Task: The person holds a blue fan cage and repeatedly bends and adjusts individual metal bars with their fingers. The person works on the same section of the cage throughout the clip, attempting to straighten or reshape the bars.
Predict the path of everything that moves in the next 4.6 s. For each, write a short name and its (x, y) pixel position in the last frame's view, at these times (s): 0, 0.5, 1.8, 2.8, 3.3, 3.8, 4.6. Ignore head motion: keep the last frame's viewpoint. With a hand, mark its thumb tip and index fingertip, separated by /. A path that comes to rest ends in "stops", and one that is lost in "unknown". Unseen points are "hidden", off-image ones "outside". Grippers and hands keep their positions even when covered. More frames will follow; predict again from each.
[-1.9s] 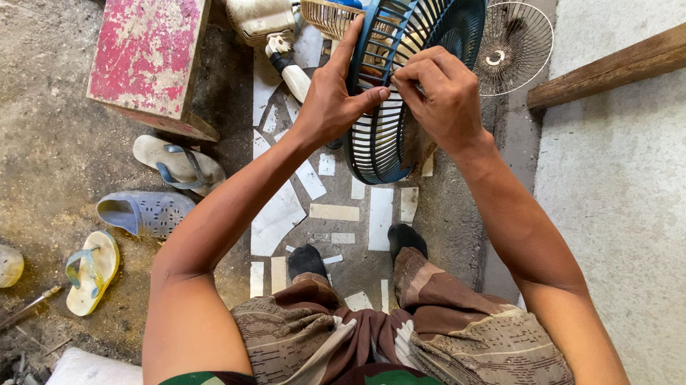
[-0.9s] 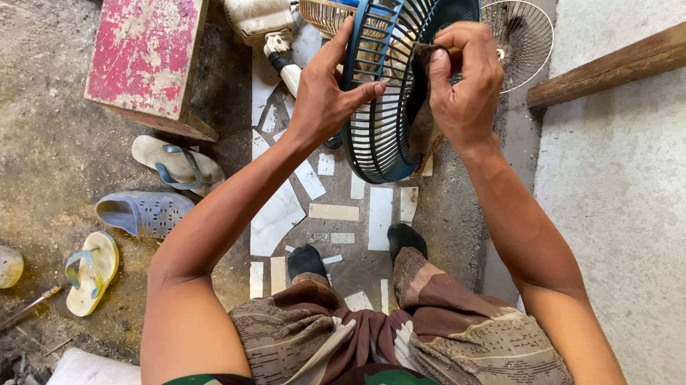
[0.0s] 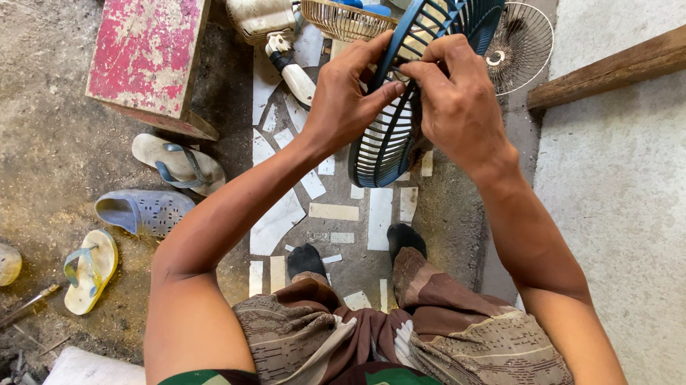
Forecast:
dirty brown rag: (419, 139) (425, 140) (426, 128) (421, 136) (424, 132) (430, 123) (430, 130)
left hand: (402, 87)/(393, 29) (409, 84)/(399, 28) (408, 84)/(402, 40) (402, 82)/(390, 32) (398, 79)/(383, 30) (406, 80)/(390, 30) (410, 88)/(404, 43)
right hand: (419, 77)/(411, 72) (422, 72)/(422, 72) (423, 77)/(427, 76) (416, 70)/(414, 65) (413, 60)/(417, 53) (428, 56)/(424, 53) (416, 59)/(426, 61)

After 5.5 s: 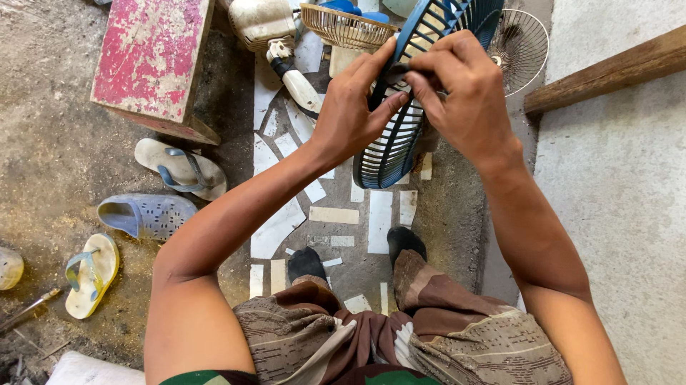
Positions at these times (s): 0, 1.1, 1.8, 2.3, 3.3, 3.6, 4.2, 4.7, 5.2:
dirty brown rag: (427, 134) hidden hidden (431, 130) (427, 144) (426, 133) (431, 135) (425, 142) (436, 112)
right hand: (407, 73)/(416, 66) (404, 87)/(407, 76) (415, 74)/(422, 66) (415, 75)/(424, 68) (412, 82)/(423, 75) (414, 78)/(423, 75) (412, 64)/(425, 60) (414, 56)/(417, 49) (471, 36)/(461, 24)

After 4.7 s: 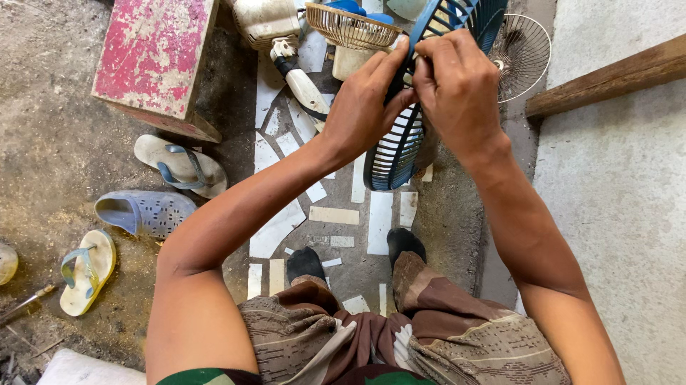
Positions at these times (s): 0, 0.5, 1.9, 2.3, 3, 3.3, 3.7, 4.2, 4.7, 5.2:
dirty brown rag: (429, 143) (441, 114) (426, 135) (428, 134) (427, 128) (425, 128) (425, 131) (421, 137) (424, 134) (425, 133)
left hand: (412, 93)/(403, 33) (416, 94)/(401, 31) (399, 77)/(379, 21) (407, 81)/(384, 24) (403, 78)/(380, 22) (395, 73)/(373, 18) (405, 84)/(374, 23) (406, 92)/(373, 29) stops
right hand: (420, 57)/(423, 50) (477, 39)/(467, 26) (420, 70)/(423, 63) (423, 63)/(428, 61) (423, 64)/(424, 59) (417, 80)/(418, 64) (426, 71)/(423, 64) (417, 66)/(418, 63) (424, 69)/(430, 63) (426, 67)/(435, 64)

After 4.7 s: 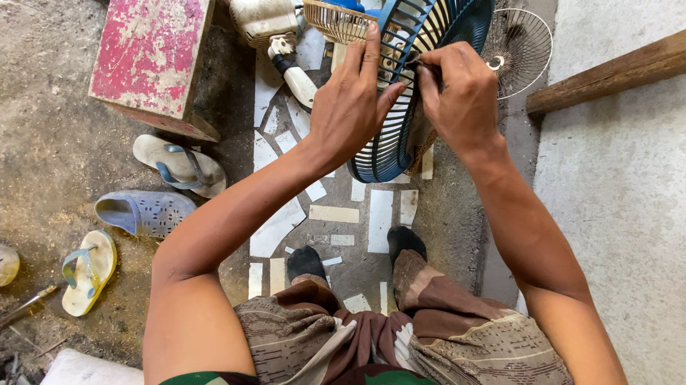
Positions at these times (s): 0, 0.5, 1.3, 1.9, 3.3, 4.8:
left hand: (404, 87)/(366, 25) (406, 87)/(368, 25) (406, 86)/(367, 22) (399, 88)/(366, 24) (386, 82)/(352, 24) (395, 83)/(362, 23)
right hand: (421, 67)/(427, 61) (423, 65)/(432, 61) (413, 54)/(423, 57) (427, 70)/(434, 67) (425, 73)/(422, 71) (408, 74)/(408, 62)

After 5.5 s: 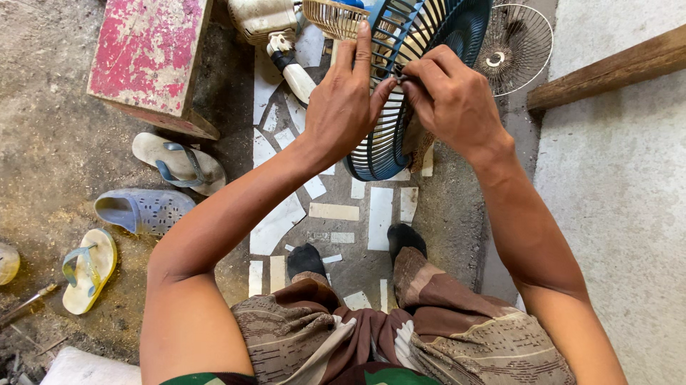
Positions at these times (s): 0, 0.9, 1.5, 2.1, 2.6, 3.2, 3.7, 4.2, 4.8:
right hand: (406, 82)/(411, 71) (411, 81)/(412, 71) (405, 92)/(411, 70) (416, 71)/(410, 69) (405, 72)/(407, 62) (404, 69)/(406, 58) (409, 74)/(410, 65) (415, 70)/(414, 63) (403, 71)/(406, 62)

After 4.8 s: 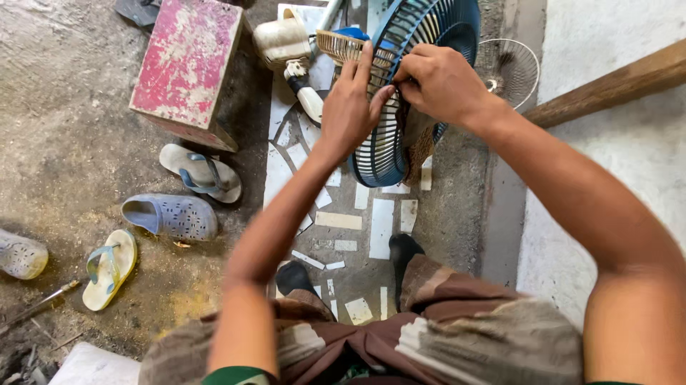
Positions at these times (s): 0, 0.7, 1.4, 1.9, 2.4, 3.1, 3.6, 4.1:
blue fan cage: (413, 86) (413, 67) (420, 71) (424, 75) (432, 77) (436, 82) stops
dirty brown rag: (420, 137) (411, 141) (419, 141) (448, 109) (434, 154) (439, 159) stops
left hand: (392, 87)/(364, 39) (389, 84)/(366, 41) (393, 86)/(372, 39) (403, 85)/(378, 40) (409, 91)/(388, 53) (416, 96)/(406, 58) stops
right hand: (402, 85)/(404, 77) (405, 80)/(408, 69) (406, 81)/(409, 72) (487, 57)/(492, 49) (424, 90)/(423, 76) (434, 88)/(433, 76) (430, 102)/(426, 83) (425, 82)/(428, 77)

